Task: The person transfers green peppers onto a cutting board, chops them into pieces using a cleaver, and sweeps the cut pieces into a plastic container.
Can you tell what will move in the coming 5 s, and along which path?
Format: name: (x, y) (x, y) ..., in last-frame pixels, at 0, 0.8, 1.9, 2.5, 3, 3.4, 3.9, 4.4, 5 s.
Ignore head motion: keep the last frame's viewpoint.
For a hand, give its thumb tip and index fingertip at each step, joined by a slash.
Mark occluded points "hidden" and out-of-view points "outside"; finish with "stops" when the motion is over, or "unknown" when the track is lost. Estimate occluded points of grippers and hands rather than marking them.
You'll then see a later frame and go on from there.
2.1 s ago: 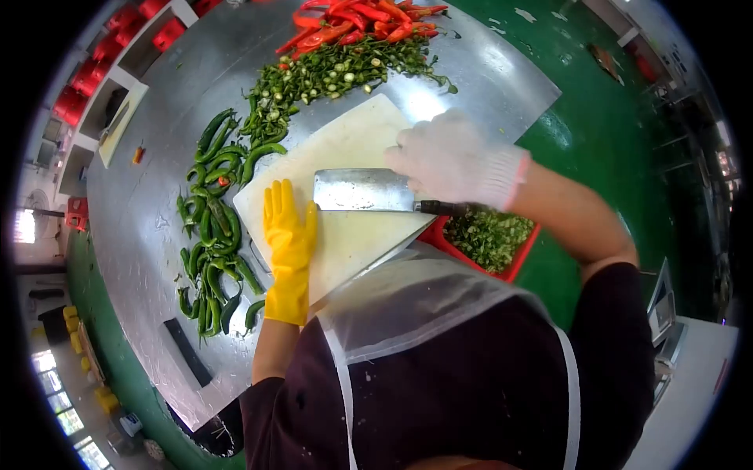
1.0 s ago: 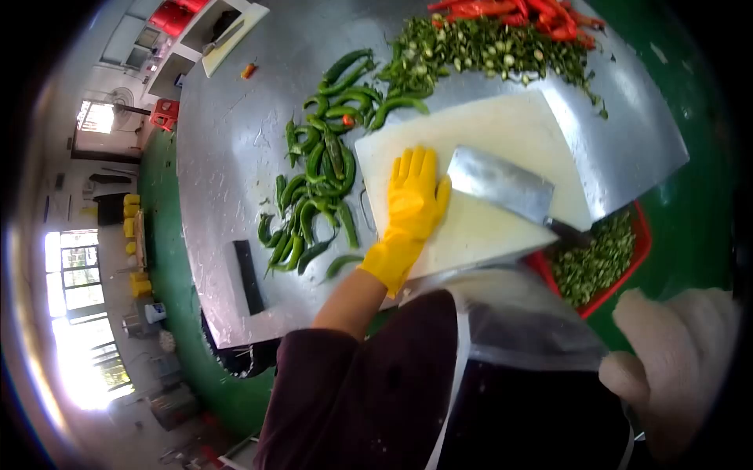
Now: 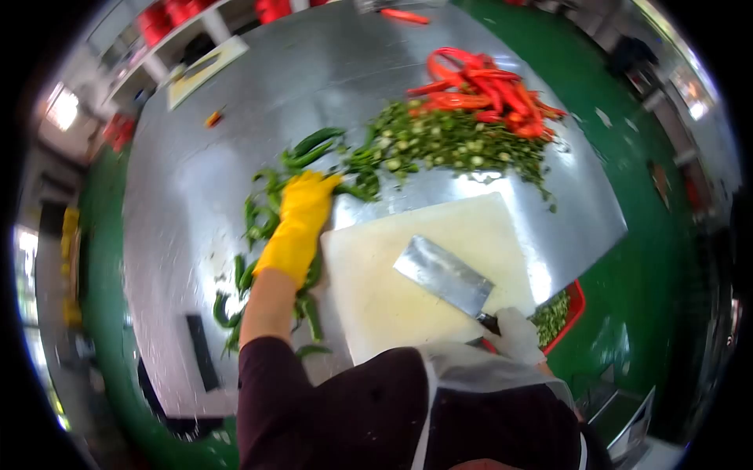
steel cleaver: (448, 280) (456, 279) (513, 272) (511, 256) (509, 254) (509, 253) (484, 243) (476, 234) (470, 210)
long green pepper: (341, 188) hidden (450, 301) (450, 301) (458, 317) (463, 282) (466, 280) (465, 315) (465, 315)
hooked green pepper: hidden hidden (419, 279) (421, 242) (445, 266) (455, 252) (451, 254) (446, 256) (454, 248)
left hand: (328, 191)/(336, 181) (303, 150)/(301, 140) (412, 277)/(428, 263) (422, 247)/(423, 239) (461, 292)/(445, 249) (464, 284)/(462, 245) (456, 290)/(463, 262) (462, 257)/(463, 252) (458, 246)/(456, 243)
right hand: (482, 332)/(496, 327) (490, 333)/(497, 324) (510, 320)/(508, 321) (514, 302)/(517, 278) (504, 298)/(512, 282) (506, 298)/(509, 284) (492, 291)/(486, 281) (486, 280)/(485, 264) (480, 259)/(478, 251)

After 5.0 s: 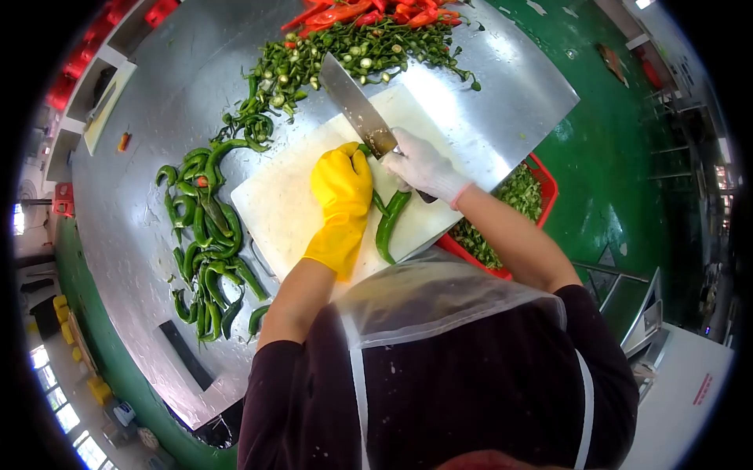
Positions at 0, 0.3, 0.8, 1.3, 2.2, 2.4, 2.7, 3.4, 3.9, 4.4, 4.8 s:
steel cleaver: (359, 112) (342, 116) (404, 71) (444, 168) (414, 154) (416, 153) (411, 150) (417, 150) (397, 140) (435, 156) (439, 165)
long green pepper: (387, 226) (387, 226) (387, 226) (384, 212) (351, 219) (351, 219) (351, 219) (351, 219) (351, 219) (351, 219) (370, 206)
hooked green pepper: (366, 159) (367, 153) (354, 178) (346, 190) (330, 213) stops
curved green pepper: hidden hidden hidden hidden hidden (200, 125) (310, 166) (365, 147) (354, 149) (333, 185) (334, 182)
curved green pepper: hidden hidden hidden hidden hidden hidden hidden hidden hidden (295, 158) (312, 180)
left hand: (359, 153)/(359, 151) (361, 151)/(360, 151) (367, 162)/(361, 142) (390, 219)/(376, 176) (211, 150)/(208, 151) (191, 138)/(185, 135) (301, 147)/(290, 147) (339, 167)/(339, 165) (340, 171)/(337, 166) (323, 196)/(312, 178) (366, 215)/(356, 197)
right hand: (388, 159)/(386, 151) (379, 157)/(383, 147) (435, 132)/(436, 111) (497, 198)/(488, 185) (442, 211)/(439, 192) (443, 208)/(444, 199) (441, 203)/(439, 194) (449, 205)/(445, 192) (444, 166)/(440, 162) (462, 211)/(462, 203) (467, 213)/(468, 208)

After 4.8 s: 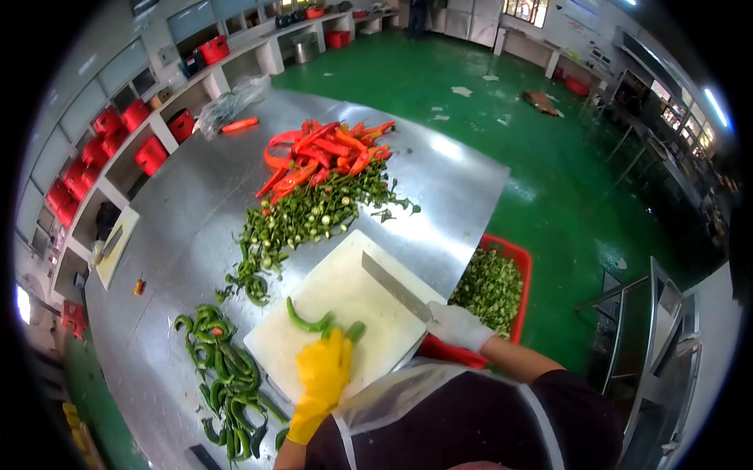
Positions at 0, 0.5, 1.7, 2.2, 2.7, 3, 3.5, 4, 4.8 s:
steel cleaver: (398, 289) (395, 286) (397, 289) (439, 297) (429, 311) (427, 313) (419, 305) (413, 318) (409, 307)
long green pepper: (353, 335) (344, 347) (350, 337) (386, 321) (394, 318) stops
hooked green pepper: (325, 347) (325, 347) (337, 330) (374, 310) (384, 310) stops
curved green pepper: (321, 322) (322, 320) (336, 319) (378, 299) (390, 300) stops
curved green pepper: (304, 323) (290, 304) hidden hidden hidden hidden hidden hidden hidden
left hand: (349, 342)/(339, 330) (311, 325)/(322, 305) (353, 341)/(326, 317) (392, 328)/(367, 297) (395, 325)/(379, 297) stops
right hand: (431, 318)/(432, 313) (428, 319)/(431, 311) (430, 322)/(434, 315) (449, 332)/(446, 335) (436, 348)/(432, 350) (431, 348)/(428, 350) (422, 344)/(420, 346) (415, 359)/(408, 359) (419, 344)/(412, 347)

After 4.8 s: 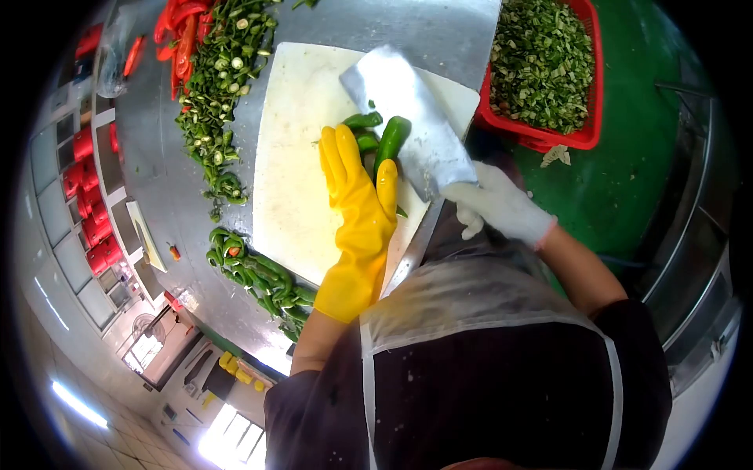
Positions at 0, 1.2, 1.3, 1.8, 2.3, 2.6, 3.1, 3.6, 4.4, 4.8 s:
steel cleaver: (411, 123) (387, 115) (387, 118) (393, 172) (365, 217) (350, 212) (319, 205) (295, 193) (319, 107) (316, 151)
long green pepper: (389, 145) (376, 154) (372, 159) (376, 170) (342, 190) (328, 198) (307, 214) (321, 206) (346, 193) (334, 191)
curved green pepper: (361, 121) (350, 128) (345, 132) (349, 136) hidden hidden hidden hidden (309, 163) (314, 167)
left hand: (390, 165)/(344, 130) (380, 174)/(342, 142) (375, 175)/(343, 143) (377, 171)/(327, 140) (359, 194)/(295, 163) (352, 200)/(288, 177) (322, 212)/(264, 193) (314, 211)/(263, 197) (376, 189)/(300, 179) (357, 187)/(296, 179)
right hand: (445, 191)/(438, 187) (420, 182)/(432, 173) (420, 185)/(433, 178) (412, 237)/(423, 204) (380, 265)/(394, 212) (382, 263)/(405, 229) (345, 258)/(359, 219) (354, 236)/(362, 196) (396, 120)/(398, 95) (390, 157)/(389, 134)

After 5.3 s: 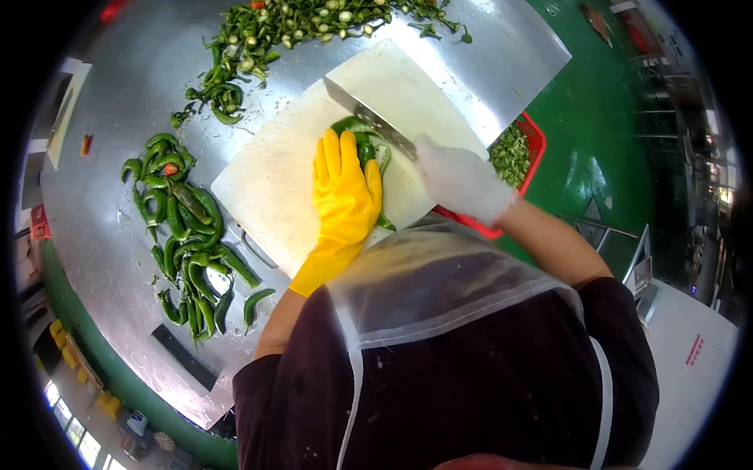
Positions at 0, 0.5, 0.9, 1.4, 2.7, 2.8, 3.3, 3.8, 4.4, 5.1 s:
steel cleaver: (372, 120) (375, 121) (360, 121) (368, 124) (360, 133) (369, 120) (358, 137) (355, 120) (342, 127) (341, 135)
long green pepper: (366, 156) (367, 162) hidden hidden (358, 176) (356, 174) (360, 173) stops
left hand: (374, 164)/(349, 136) (376, 170)/(353, 141) (390, 179)/(356, 137) (377, 198)/(368, 139) (356, 188)/(347, 157) (351, 184)/(343, 155) (357, 188)/(348, 155) (360, 182)/(342, 155) (348, 173)/(343, 161) (347, 175)/(341, 164)
right hand: (418, 165)/(426, 154) (430, 171)/(439, 163) (417, 168)/(415, 159) (418, 157)/(415, 151) (427, 167)/(435, 157) (433, 160)/(441, 151) (415, 169)/(423, 162) (415, 166)/(427, 159) (393, 163)/(401, 153) (392, 168)/(404, 158)

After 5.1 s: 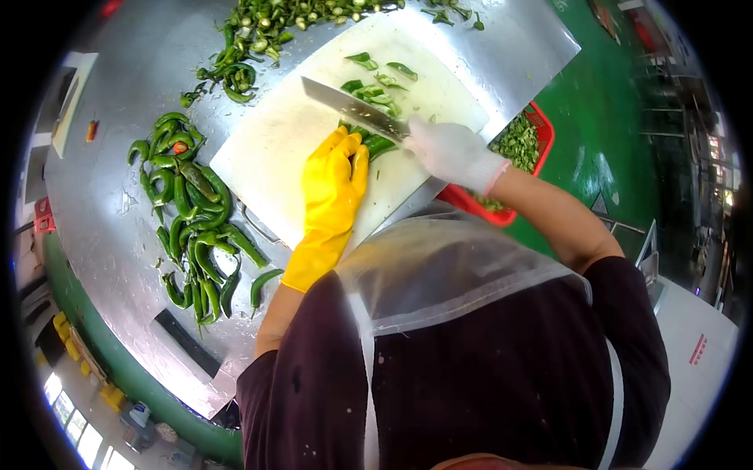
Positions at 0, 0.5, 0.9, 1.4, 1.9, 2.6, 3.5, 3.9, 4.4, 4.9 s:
steel cleaver: (356, 112) (347, 134) (352, 114) (332, 139) (333, 150) (324, 151) (315, 149) (321, 128) (358, 55) (391, 69)
chopped green pepper pieces: (374, 89) (374, 89) (374, 89) (374, 89) (374, 89) (374, 89) (374, 89) (374, 89) (363, 112) (463, 76)
left hand: (363, 150)/(357, 138) (359, 169)/(356, 157) (357, 168)/(351, 156) (351, 181)/(352, 173) (346, 183)/(347, 179) (341, 186)/(339, 181) (304, 204)/(285, 197) (330, 189)/(291, 170) (371, 171)/(311, 132) (444, 121)/(389, 73)
right hand: (408, 144)/(420, 136) (405, 142)/(421, 159) (404, 149)/(418, 140) (390, 159)/(402, 147) (394, 168)/(404, 156) (383, 169)/(395, 156) (381, 176)/(398, 167) (375, 162)/(394, 153) (414, 62)/(418, 59) (448, 61)/(448, 56)

